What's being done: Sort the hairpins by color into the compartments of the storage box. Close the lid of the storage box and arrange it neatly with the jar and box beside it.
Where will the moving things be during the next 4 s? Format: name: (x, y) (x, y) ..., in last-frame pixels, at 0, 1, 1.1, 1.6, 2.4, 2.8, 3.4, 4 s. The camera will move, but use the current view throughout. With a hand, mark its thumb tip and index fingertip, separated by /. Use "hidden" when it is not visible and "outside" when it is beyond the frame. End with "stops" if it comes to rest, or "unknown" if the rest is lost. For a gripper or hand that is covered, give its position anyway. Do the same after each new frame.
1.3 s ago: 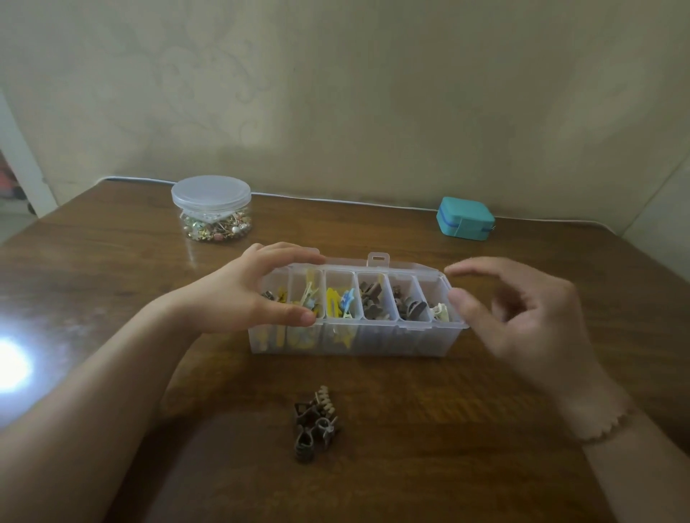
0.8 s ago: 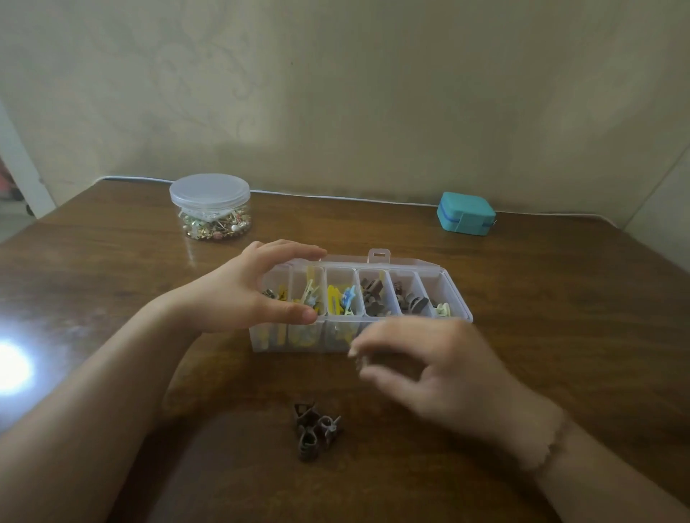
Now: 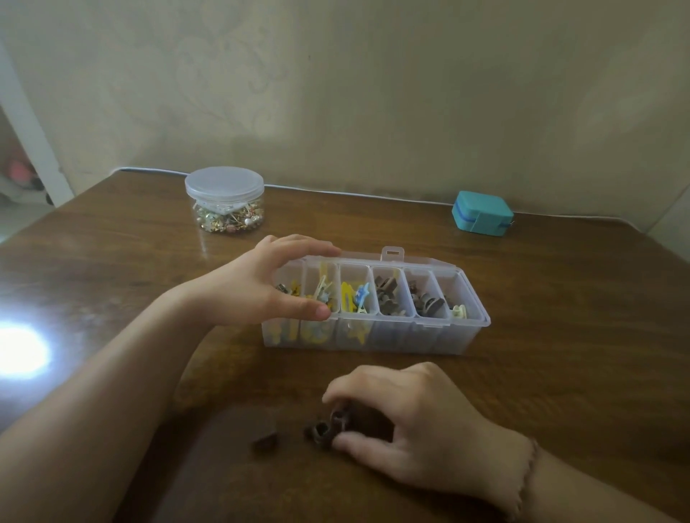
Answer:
dark brown claw hair clip: (320, 432) (411, 316) (419, 306) hidden hidden hidden hidden hidden
gray-brown claw hair clip: (262, 434) (262, 434) (262, 434) (262, 434) (277, 412) (485, 259) hidden hidden
left hand: (330, 317)/(345, 252) (330, 318)/(346, 254) (331, 318)/(347, 254) (330, 316)/(344, 255) (330, 300)/(341, 251) (278, 227)/(285, 237) (241, 171)/(277, 201) (325, 344)/(328, 289)
right hand: (328, 442)/(315, 391) (339, 392)/(324, 371) (403, 316)/(401, 289) (299, 456)/(272, 381) (305, 458)/(287, 407) (495, 259)/(491, 240) (580, 217)/(500, 223) (439, 341)/(439, 294)

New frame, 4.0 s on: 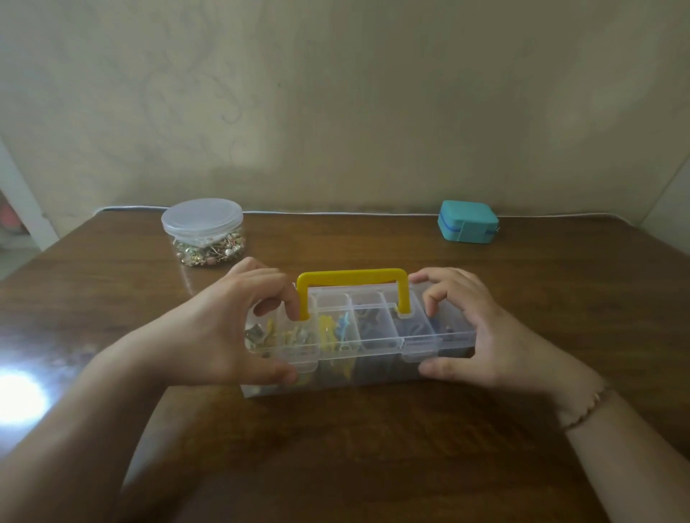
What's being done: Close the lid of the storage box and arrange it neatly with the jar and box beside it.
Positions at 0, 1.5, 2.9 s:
clear storage box with yellow handle: (357, 336) (356, 222) (363, 196)
round clear jar of beads: (205, 232) (205, 232) (326, 159)
left hand: (299, 382)/(300, 322) (318, 233)/(308, 218) (352, 168)/(311, 141)
right hand: (419, 368)/(418, 316) (398, 221)/(397, 212) (434, 194)/(440, 181)

